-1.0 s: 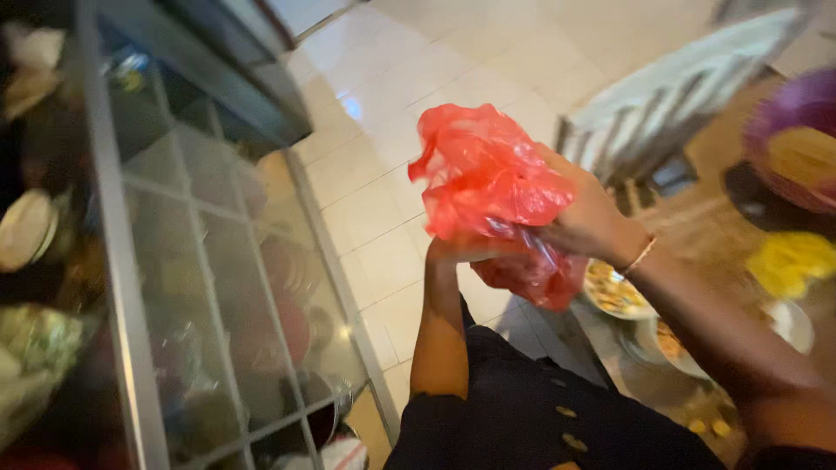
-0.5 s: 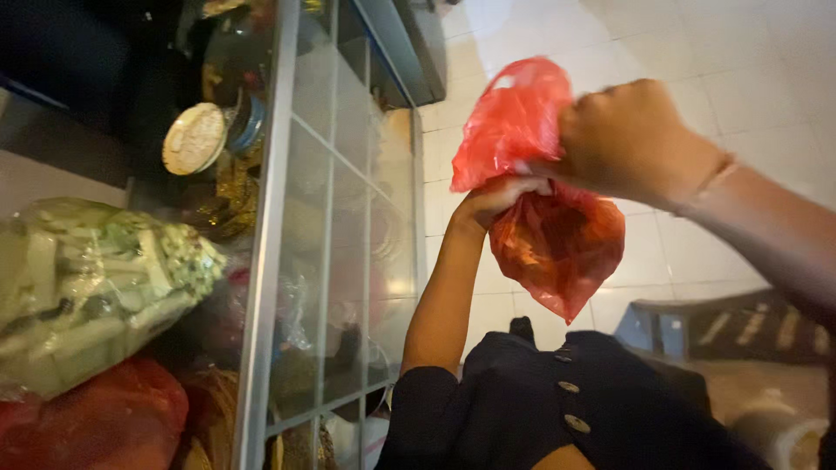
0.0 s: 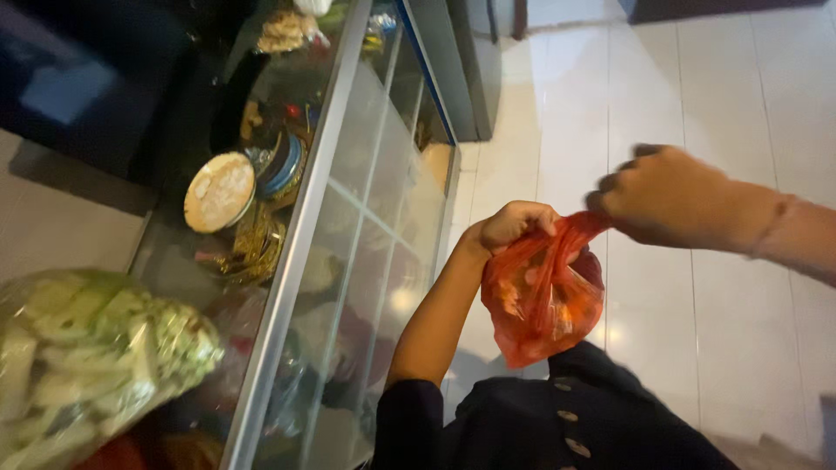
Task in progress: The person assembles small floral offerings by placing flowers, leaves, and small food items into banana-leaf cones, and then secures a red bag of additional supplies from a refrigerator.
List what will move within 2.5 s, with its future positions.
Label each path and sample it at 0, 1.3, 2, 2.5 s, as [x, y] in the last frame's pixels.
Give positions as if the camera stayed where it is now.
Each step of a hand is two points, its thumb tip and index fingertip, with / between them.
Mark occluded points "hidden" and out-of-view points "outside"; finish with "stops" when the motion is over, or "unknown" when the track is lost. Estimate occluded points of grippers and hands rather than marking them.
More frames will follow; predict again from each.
red plastic bag: [543, 285] outside outside outside
left hand: [547, 227]/[566, 246] outside outside outside/[452, 0]
right hand: [616, 219]/[606, 210] outside outside outside

